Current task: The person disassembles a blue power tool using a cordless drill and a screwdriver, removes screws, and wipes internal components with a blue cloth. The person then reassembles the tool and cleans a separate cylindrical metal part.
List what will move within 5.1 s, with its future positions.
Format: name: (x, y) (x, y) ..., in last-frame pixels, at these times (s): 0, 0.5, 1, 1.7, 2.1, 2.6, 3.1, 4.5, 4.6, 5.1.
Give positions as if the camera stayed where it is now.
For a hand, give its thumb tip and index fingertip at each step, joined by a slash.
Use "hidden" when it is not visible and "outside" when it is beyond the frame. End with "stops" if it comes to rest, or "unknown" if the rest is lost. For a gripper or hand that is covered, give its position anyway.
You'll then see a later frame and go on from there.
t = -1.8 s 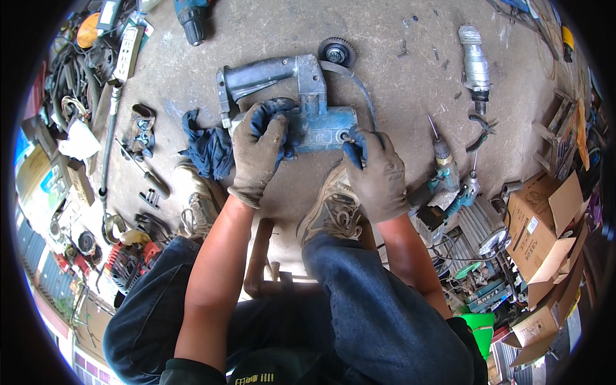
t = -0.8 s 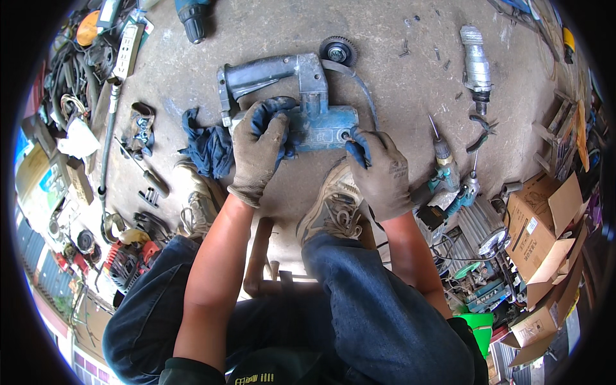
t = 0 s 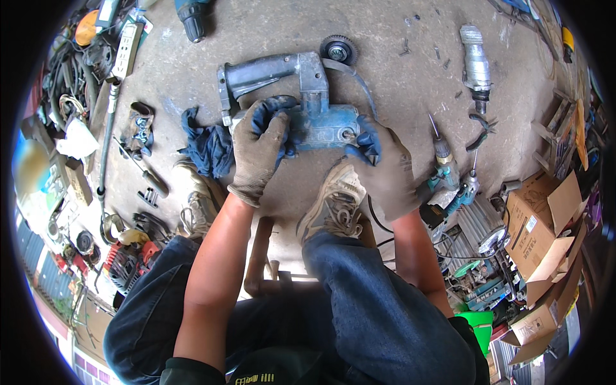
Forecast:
yellow and black screwdriver: hidden hidden (404, 170) hidden hidden hidden hidden (394, 165) (388, 161) (358, 186)
left hand: (284, 116)/(290, 107) (288, 122)/(294, 111) (306, 124)/(313, 114) (331, 144)/(322, 121) (334, 137)/(326, 117) (337, 141)/(334, 121) (333, 138)/(335, 120) (334, 134)/(336, 121) (335, 135)/(336, 122) (339, 140)/(339, 111)
right hand: (353, 151)/(362, 128) (366, 146)/(371, 128) (415, 39)/(423, 25) (368, 144)/(366, 131) (362, 143)/(358, 128) (348, 140)/(354, 127) (353, 129)/(354, 117) (411, 193)/(420, 165) (406, 187)/(413, 160) (365, 238)/(347, 210)

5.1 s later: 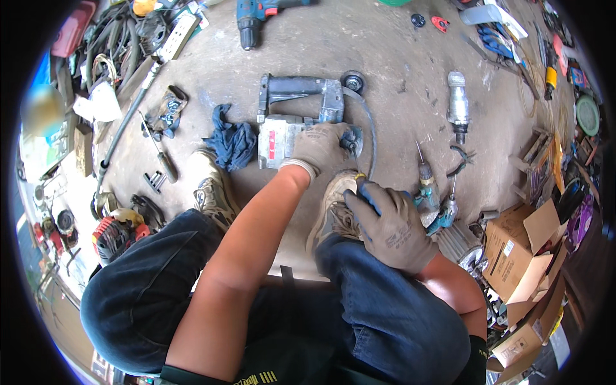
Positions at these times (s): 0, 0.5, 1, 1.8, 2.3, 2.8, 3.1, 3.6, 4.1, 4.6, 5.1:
yellow and black screwdriver: (361, 178) (369, 168) (369, 167) (373, 164) (372, 161) (369, 161) (370, 160) (374, 162) (375, 163) (374, 163) (388, 166)
left hand: (343, 153)/(346, 130) (346, 154)/(348, 130) (345, 157)/(346, 133) (346, 160)/(346, 134) (345, 158)/(345, 134) (345, 157)/(346, 133) (345, 157)/(346, 134) (347, 158)/(347, 135) (345, 157)/(347, 134) (349, 159)/(343, 133) (296, 62)/(300, 59)
right hand: (364, 219)/(353, 193) (372, 203)/(378, 159) (371, 200)/(380, 160) (378, 193)/(384, 160) (386, 194)/(390, 169) (372, 193)/(371, 161) (375, 191)/(383, 158) (391, 194)/(391, 164) (388, 199)/(392, 162) (384, 190)/(389, 156) (397, 191)/(413, 164)

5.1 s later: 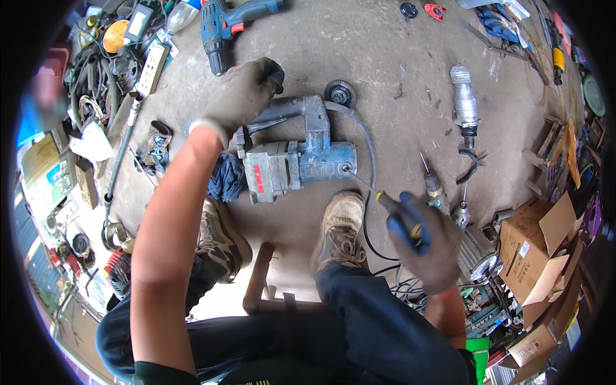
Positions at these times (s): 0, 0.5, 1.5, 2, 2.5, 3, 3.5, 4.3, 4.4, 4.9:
blue and grey power tool body: (294, 152) (296, 175) (258, 162) (264, 164) stops
yellow and black screwdriver: (380, 196) (406, 161) (390, 164) (379, 165) stops
small carbon brush with spring: hidden hidden hidden hidden (314, 186) (324, 181) (321, 159) stops
left hand: (270, 82)/(275, 76) (282, 139)/(293, 147) (263, 203)/(263, 191) (309, 190)/(318, 178) (314, 198)/(312, 168) (304, 194)/(300, 157) (289, 175)/(295, 150) stops
right hand: (391, 227)/(407, 197) (416, 183)/(416, 173) (395, 185)/(403, 178) (331, 213)/(344, 176) (339, 202)/(343, 180) (335, 189)/(331, 177) (328, 171)/(329, 157) (321, 178)/(328, 163) stops

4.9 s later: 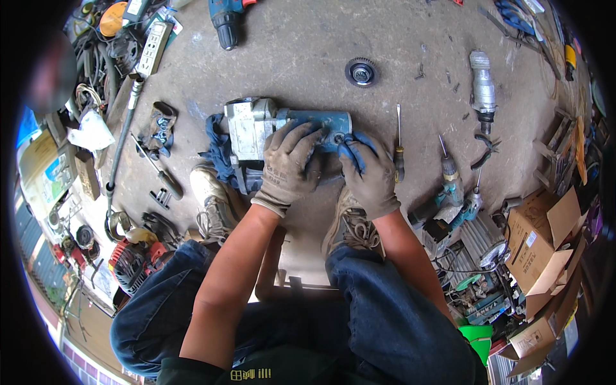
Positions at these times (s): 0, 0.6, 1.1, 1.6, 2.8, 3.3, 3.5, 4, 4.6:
right hand: (343, 156)/(351, 141) (340, 156)/(348, 143) (344, 157)/(350, 143) (347, 153)/(351, 140) (342, 155)/(352, 147) (343, 156)/(353, 148) (340, 158)/(353, 149) (348, 159)/(353, 133) (335, 147)/(348, 133)

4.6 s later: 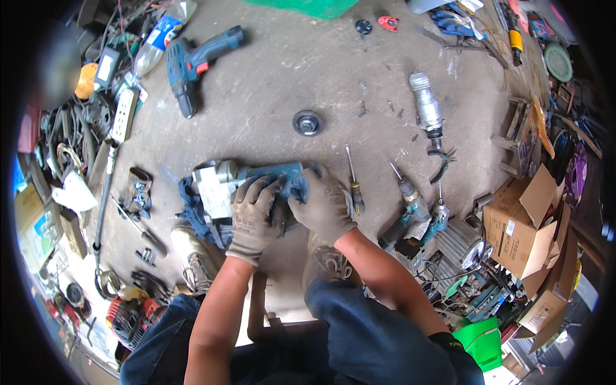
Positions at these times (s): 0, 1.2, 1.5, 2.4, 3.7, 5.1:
yellow and black screwdriver: (355, 184) (355, 184) (355, 184) (355, 184) (332, 219) (300, 203)
left hand: (278, 206)/(278, 182) (287, 192)/(276, 180) (286, 192)/(278, 178) (281, 198)/(279, 177) (283, 194)/(289, 178) (284, 201)/(285, 185)
right hand: (293, 194)/(303, 179) (306, 202)/(304, 191) (301, 199)/(301, 188) (298, 186)/(301, 182) (354, 241)/(363, 211) (318, 240)/(309, 212)

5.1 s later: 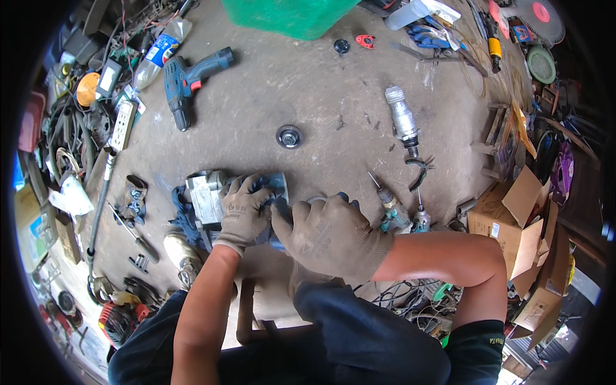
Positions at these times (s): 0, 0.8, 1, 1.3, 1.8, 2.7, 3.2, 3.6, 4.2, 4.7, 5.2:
blue and grey power tool body: (234, 204) (235, 207) (236, 205) (233, 206) (232, 203) (228, 206) (226, 206) (226, 204) (252, 157) (264, 159) (264, 159)
yellow and black screwdriver: (280, 205) (282, 204) (282, 210) (274, 209) (281, 205) (340, 158) (357, 144) (342, 140) (316, 133) stops
left hand: (269, 210)/(270, 195) (271, 209)/(273, 194) (272, 209)/(275, 192) (269, 208)/(270, 195) (262, 205)/(266, 194) (261, 255)/(250, 221) (247, 251)/(239, 226) (243, 248)/(236, 232) (288, 200)/(273, 184) (314, 227)/(299, 200) (276, 209)/(292, 210)
right hand: (297, 239)/(289, 215) (307, 233)/(297, 207) (301, 238)/(288, 210) (293, 241)/(282, 214) (279, 236)/(268, 210) (273, 236)/(268, 216) (356, 164)/(366, 148) (285, 146)/(274, 127) (338, 99)/(351, 90) (337, 122)/(344, 117) (313, 234)/(321, 212)

